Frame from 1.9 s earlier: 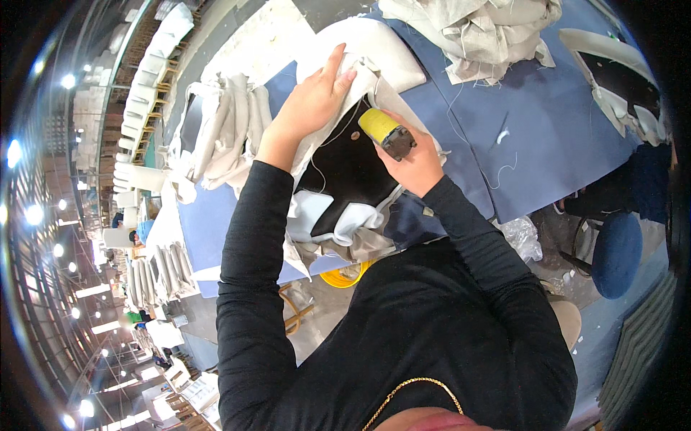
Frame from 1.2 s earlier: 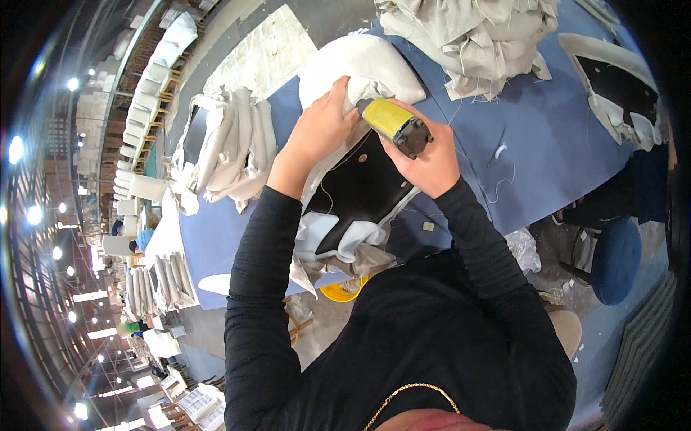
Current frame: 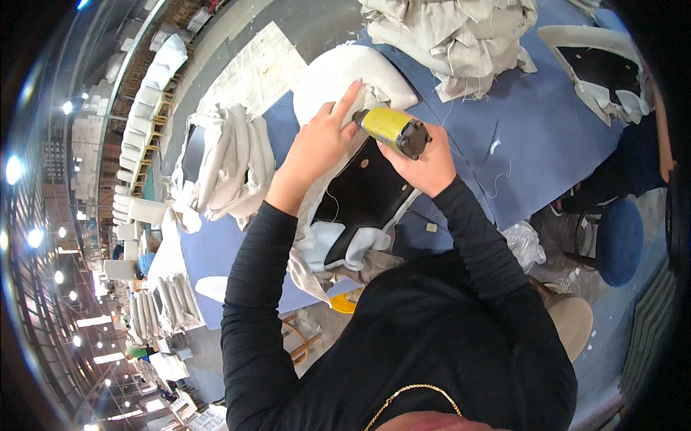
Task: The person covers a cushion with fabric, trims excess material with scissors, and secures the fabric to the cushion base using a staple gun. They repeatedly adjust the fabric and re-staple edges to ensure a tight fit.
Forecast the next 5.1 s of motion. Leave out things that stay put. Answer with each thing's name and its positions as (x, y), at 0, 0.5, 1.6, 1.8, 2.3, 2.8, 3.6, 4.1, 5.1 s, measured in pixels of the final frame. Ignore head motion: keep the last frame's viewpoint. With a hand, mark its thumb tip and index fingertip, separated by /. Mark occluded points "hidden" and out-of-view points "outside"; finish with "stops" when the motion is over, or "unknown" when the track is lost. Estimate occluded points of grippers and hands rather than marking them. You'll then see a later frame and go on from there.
yellow and black staple gun: (393, 130) (379, 145) (389, 155) (388, 150) (441, 188) (437, 194) (428, 207) stops
beige fabric-covered cushion with black base: (351, 189) (349, 188) (342, 192) (341, 192) (334, 193) (337, 200) (342, 199) (348, 197) (347, 203)
left hand: (350, 128)/(355, 82) (348, 143)/(354, 87) (326, 119)/(329, 119) (343, 132)/(332, 105) (312, 153)/(303, 139) (312, 151)/(306, 148) (328, 159)/(322, 156) (337, 160)/(331, 156) (341, 154)/(337, 148)
right hand: (380, 142)/(383, 121) (372, 158)/(374, 140) (377, 168)/(376, 150) (377, 166)/(376, 149) (439, 204)/(433, 178) (339, 152)/(331, 141) (342, 165)/(341, 163) (364, 163)/(360, 160) (362, 146)/(361, 143)

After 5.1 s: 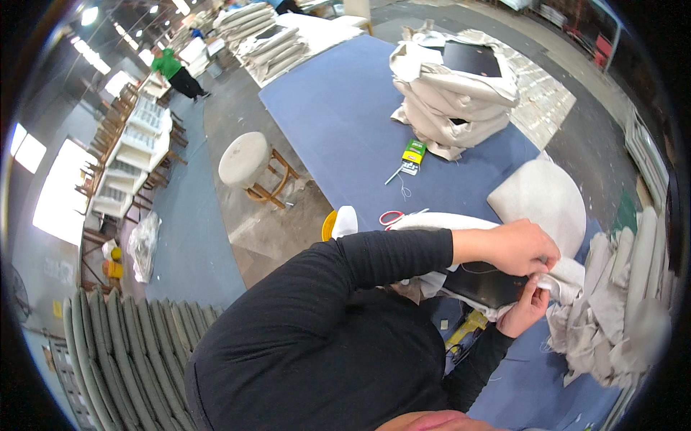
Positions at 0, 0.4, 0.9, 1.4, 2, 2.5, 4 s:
beige fabric-covered cushion with black base: (486, 269) (486, 270) (504, 273) (501, 270) (506, 279) (500, 266) (490, 283)
left hand: (538, 272)/(542, 267) (541, 265)/(545, 257) (541, 266)/(543, 259) (548, 226)/(546, 229) (541, 273)/(547, 251) (540, 263)/(546, 245) (522, 267)/(545, 246)
right hand: (534, 276)/(534, 271) (530, 281)/(530, 277) (520, 274)/(525, 269) (522, 286)/(517, 281) (519, 276)/(509, 274) (516, 281)/(519, 273) (520, 274)/(509, 270)

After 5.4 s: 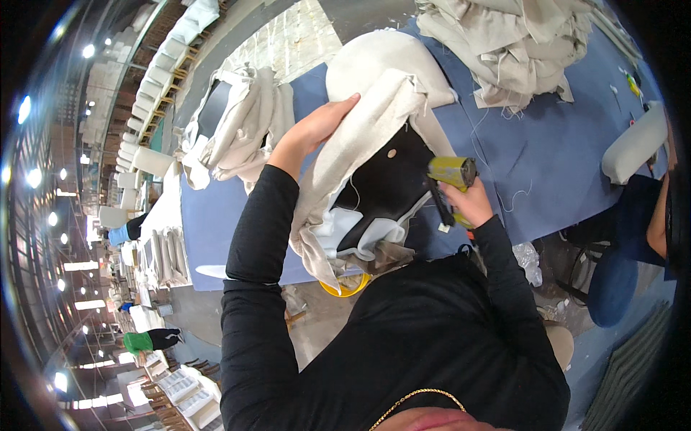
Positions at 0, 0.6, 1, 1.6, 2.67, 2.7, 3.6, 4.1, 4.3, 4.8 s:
yellow and black staple gun: (450, 179) (428, 160) (424, 144) (407, 156) (407, 167) (409, 168) (395, 173) (379, 191) (426, 184) (526, 200)
beige fabric-covered cushion with black base: (367, 178) (378, 184) (381, 187) (375, 183) (372, 187) (369, 188) (372, 188) (373, 172) (369, 180) (370, 268)
left hand: (351, 94)/(360, 108) (380, 118)/(387, 81) (376, 127)/(393, 85) (375, 142)/(390, 87) (367, 146)/(372, 98) (357, 133)/(364, 104) (357, 155)/(366, 102) (347, 166)/(363, 104) (347, 184)/(326, 123) (299, 286)/(285, 267)
right hand: (440, 190)/(445, 166) (415, 171)/(418, 144) (411, 156)/(412, 122) (400, 170)/(397, 135) (394, 178)/(396, 144) (396, 178)/(398, 144) (386, 183)/(387, 146) (375, 203)/(372, 165) (414, 202)/(415, 180) (488, 191)/(494, 178)

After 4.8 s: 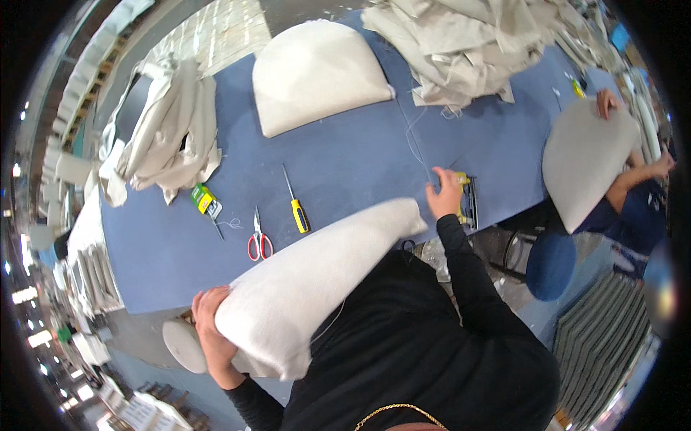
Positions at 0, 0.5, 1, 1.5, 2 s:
beige fabric-covered cushion with black base: (313, 282) (307, 281) (345, 197) stops
left hand: (240, 311)/(222, 292) (223, 274)/(218, 256) (261, 238)/(275, 225) (272, 165)/(275, 154) (302, 241)/(288, 237)
right hand: (425, 189)/(430, 176) (418, 218)/(396, 200) (417, 217)/(434, 194) (422, 216)/(438, 193) (424, 215)/(437, 191)

